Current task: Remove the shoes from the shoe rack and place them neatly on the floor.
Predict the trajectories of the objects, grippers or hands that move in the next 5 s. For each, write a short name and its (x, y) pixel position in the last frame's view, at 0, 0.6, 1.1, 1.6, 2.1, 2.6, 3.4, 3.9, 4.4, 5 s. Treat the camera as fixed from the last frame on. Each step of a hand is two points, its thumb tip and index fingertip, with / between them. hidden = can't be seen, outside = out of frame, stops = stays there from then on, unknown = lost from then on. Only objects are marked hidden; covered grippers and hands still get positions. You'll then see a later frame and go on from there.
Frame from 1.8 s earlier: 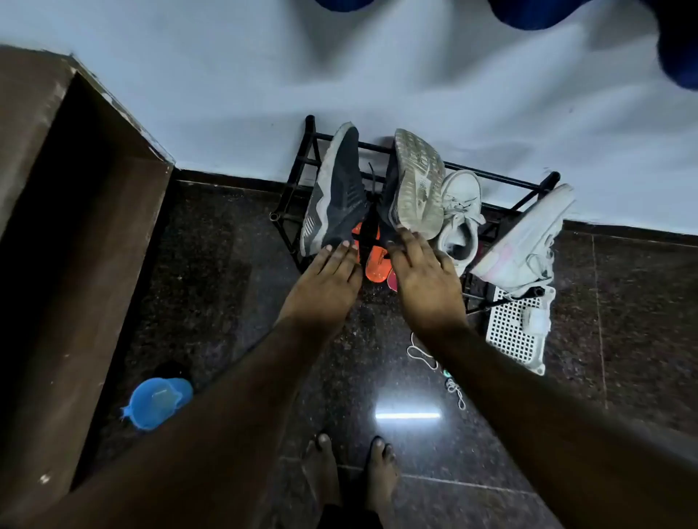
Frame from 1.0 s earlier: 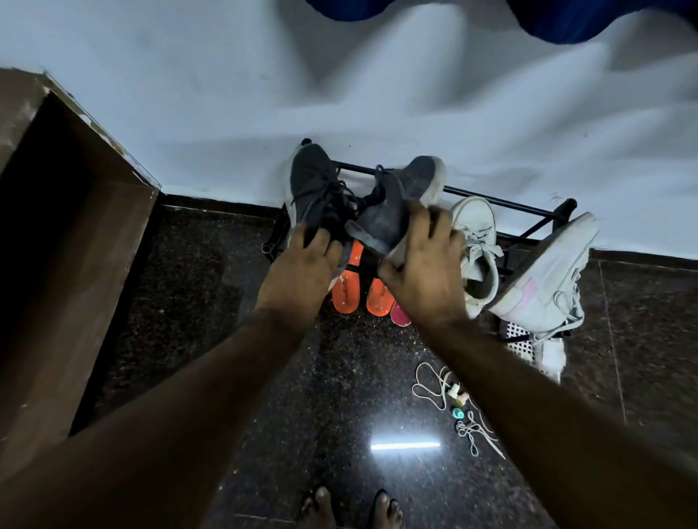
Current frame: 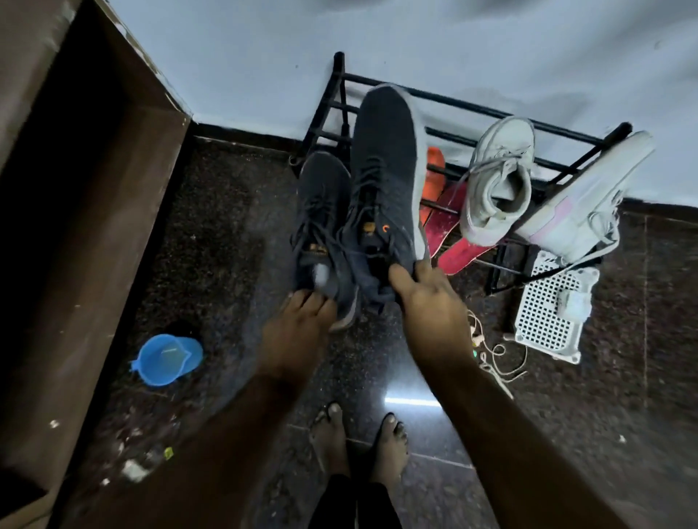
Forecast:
dark grey sneaker: (324, 235) (325, 368) (377, 393) stops
dark grey sneaker: (386, 191) (371, 343) (363, 347) (307, 332) (302, 340) (308, 346) stops
white sneaker: (498, 180) (498, 180) (498, 180) (498, 180) (498, 180) (498, 180) (497, 174) (445, 299) (403, 378) (407, 347)
white sneaker with pink stripe: (586, 199) (586, 199) (586, 199) (586, 199) (586, 199) (586, 199) (585, 187) (513, 349) (441, 403) (444, 364)
left hand: (316, 334)/(327, 317) (324, 417)/(332, 403) (324, 415)/(320, 397) (293, 385)/(285, 364) (309, 383)/(299, 365) (455, 326)/(438, 296) (500, 231)/(498, 208) (468, 376)/(454, 346) (423, 432)/(418, 417) (418, 368)/(411, 368)
right hand: (405, 298)/(400, 280) (382, 430)/(380, 421) (370, 414)/(369, 409) (307, 388)/(304, 385) (320, 393)/(318, 374) (457, 359)/(462, 328) (559, 230)/(569, 241) (504, 410)/(509, 403) (444, 447)/(446, 442) (434, 372)/(440, 377)

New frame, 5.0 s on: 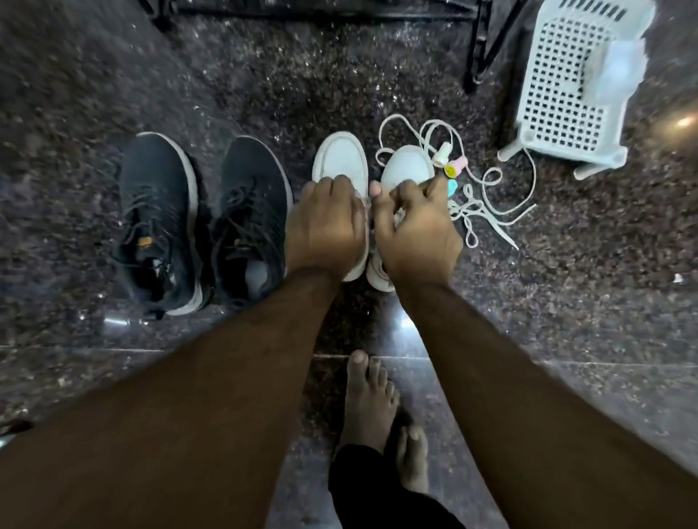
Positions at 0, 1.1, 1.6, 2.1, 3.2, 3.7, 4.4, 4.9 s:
dark grey sneaker: (252, 224) (252, 224) (252, 224) (252, 224) (220, 270) (218, 164) (229, 144) (229, 144)
dark grey sneaker: (159, 224) (159, 224) (159, 224) (159, 224) (153, 222) (151, 152) (158, 148) (158, 148)
white sneaker: (340, 191) (345, 214) (345, 214) (345, 214) (345, 214) (345, 214) (345, 214) (341, 209)
white sneaker with pink stripe: (404, 202) (403, 228) stops
left hand: (351, 199)/(341, 205) (350, 220)/(301, 143) (394, 350)/(318, 249) (339, 268)/(305, 217) (204, 276)/(161, 230) (185, 189)/(182, 173) (252, 207)/(248, 179) (375, 285)/(368, 259)
right hand: (379, 188)/(394, 206) (347, 243)/(394, 184) (407, 337)/(460, 267) (381, 255)/(412, 201) (212, 328)/(237, 290) (224, 222)/(225, 193) (272, 224)/(275, 183) (379, 283)/(408, 249)

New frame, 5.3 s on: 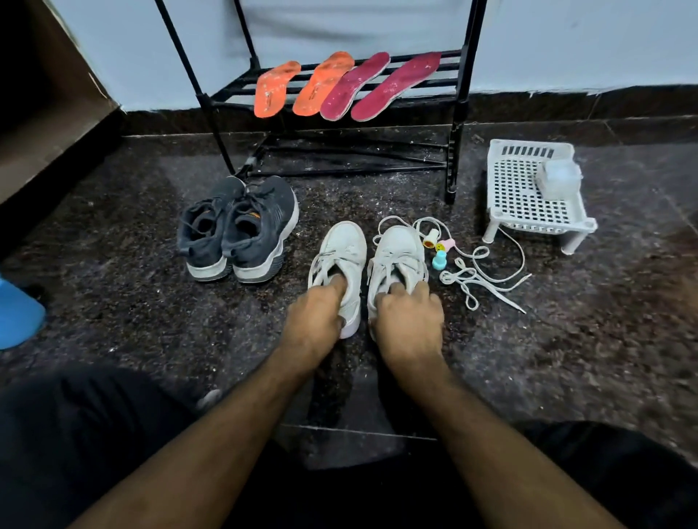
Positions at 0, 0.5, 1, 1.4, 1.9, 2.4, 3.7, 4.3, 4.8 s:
white sneaker: (339, 273) (310, 241) (317, 221) (319, 213) (310, 217) stops
white sneaker with pink stripe: (397, 270) (358, 243) (362, 220) (359, 214) (358, 222) stops
pink insole: (354, 86) (354, 86) (354, 86) (354, 86) (354, 86) (354, 86) (325, 164) (306, 290) (317, 314)
pink insole: (395, 86) (395, 86) (395, 86) (395, 86) (395, 86) (395, 86) (370, 144) (340, 286) (346, 308)
left hand: (340, 317)/(339, 289) (308, 274)/(312, 252) (315, 250)/(325, 235) (317, 248)/(324, 219) (331, 238)/(333, 204) (331, 170)/(331, 135) (322, 205)/(300, 178) (294, 366)/(276, 332) (285, 369)/(280, 366)
right hand: (385, 311)/(385, 307) (366, 276)/(361, 267) (375, 254)/(372, 220) (367, 254)/(357, 220) (367, 259)/(366, 216) (353, 194)/(361, 141) (353, 183)/(349, 164) (324, 351)/(319, 335) (324, 382)/(329, 368)

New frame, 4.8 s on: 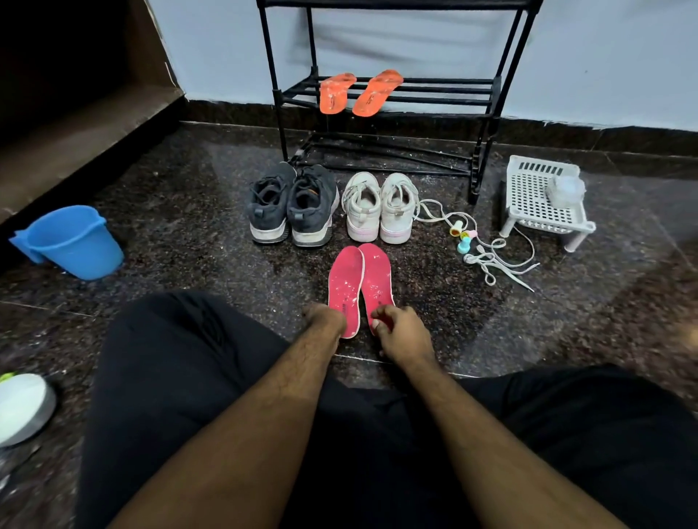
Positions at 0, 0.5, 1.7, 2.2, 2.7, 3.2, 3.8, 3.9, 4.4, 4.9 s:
pink insole: (346, 290) (329, 290) (326, 299) stops
orange insole: (336, 93) (336, 93) (336, 93) (336, 93) (335, 93) (333, 119) (376, 184) (392, 197) (408, 294) (408, 298)
orange insole: (377, 93) (377, 93) (377, 93) (377, 93) (376, 92) (375, 110) (433, 166) (449, 189) (461, 286) (462, 305)
left hand: (333, 316)/(326, 316) (327, 318)/(325, 316) (368, 127)/(339, 111) (350, 121)/(332, 104) (332, 95)/(331, 101) (334, 139)/(327, 121) (377, 192)/(369, 151) (395, 208)/(387, 165) (413, 319)/(404, 279) (422, 333)/(413, 318)
right hand: (371, 323)/(374, 315) (372, 337)/(371, 317) (395, 141)/(415, 121) (385, 132)/(400, 114) (365, 119)/(375, 98) (384, 119)/(383, 112) (450, 186)/(442, 158) (465, 205)/(458, 175) (482, 311)/(468, 287) (474, 341)/(464, 323)

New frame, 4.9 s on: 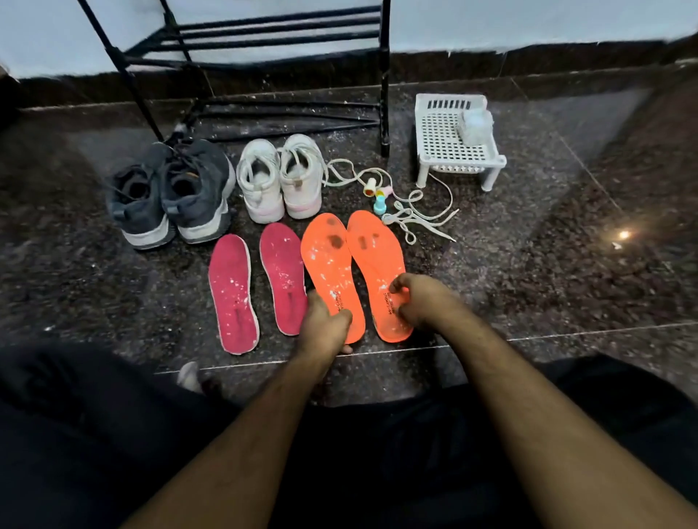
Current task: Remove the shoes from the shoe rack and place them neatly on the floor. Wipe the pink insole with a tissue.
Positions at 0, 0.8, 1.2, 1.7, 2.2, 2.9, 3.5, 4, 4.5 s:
orange insole: (381, 275) (383, 277) (399, 263) stops
white plastic basket tray: (456, 135) (456, 135) (456, 135) (456, 135) (460, 137) (508, 194) (494, 227) stops
stack of white tissues: (474, 127) (474, 127) (474, 127) (474, 127) (482, 129) (549, 189) (549, 227) (550, 218) (550, 218)
left hand: (344, 315)/(333, 300) (339, 299)/(324, 286) (373, 269)/(358, 249) (437, 204)/(425, 187) (453, 179)/(440, 160) (487, 237)/(487, 221) (465, 273)/(452, 258) (500, 252)/(495, 227) (502, 215)/(502, 202)
right hand: (400, 310)/(389, 292) (382, 304)/(390, 281) (393, 267)/(401, 247) (460, 200)/(468, 179) (462, 177)/(465, 161) (542, 242)/(525, 229) (522, 265)/(521, 262) (551, 215)/(557, 197) (532, 213)/(539, 203)

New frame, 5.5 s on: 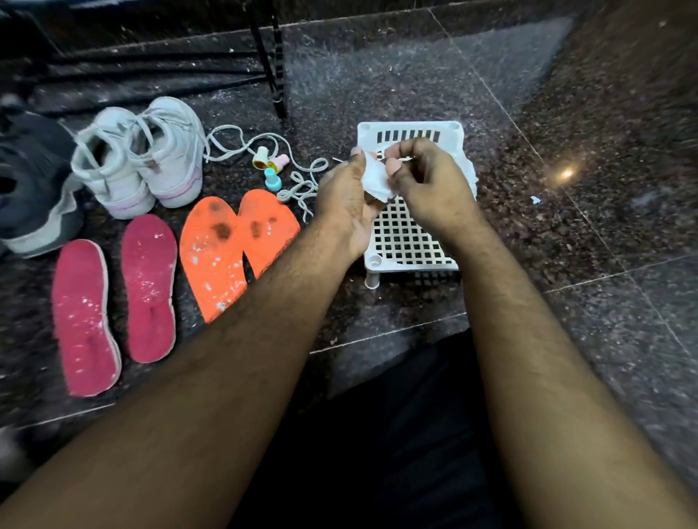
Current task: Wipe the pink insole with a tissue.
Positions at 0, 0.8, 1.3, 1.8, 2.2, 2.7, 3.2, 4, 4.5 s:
pink insole: (85, 317) (85, 317) (85, 317) (85, 317) (85, 317) (101, 309) (63, 313) (12, 316) (70, 312)
white tissue: (376, 178) (146, 261) (113, 283) (113, 300) (90, 326) (107, 298) (97, 289) (54, 239) (78, 222)
left hand: (362, 155)/(379, 159) (48, 223)/(149, 234) (41, 235)/(84, 240) outside/(10, 320) (73, 311)/(44, 319) (82, 313)/(82, 308) (36, 309)/(47, 304) outside/(48, 239) (32, 239)/(106, 261)
right hand: (389, 164)/(387, 160) (139, 264)/(149, 234) (100, 285)/(94, 269) (111, 299)/(110, 287) (94, 329)/(88, 323) (121, 298)/(99, 302) (85, 294)/(78, 297) (45, 246)/(28, 211) (90, 234)/(68, 221)

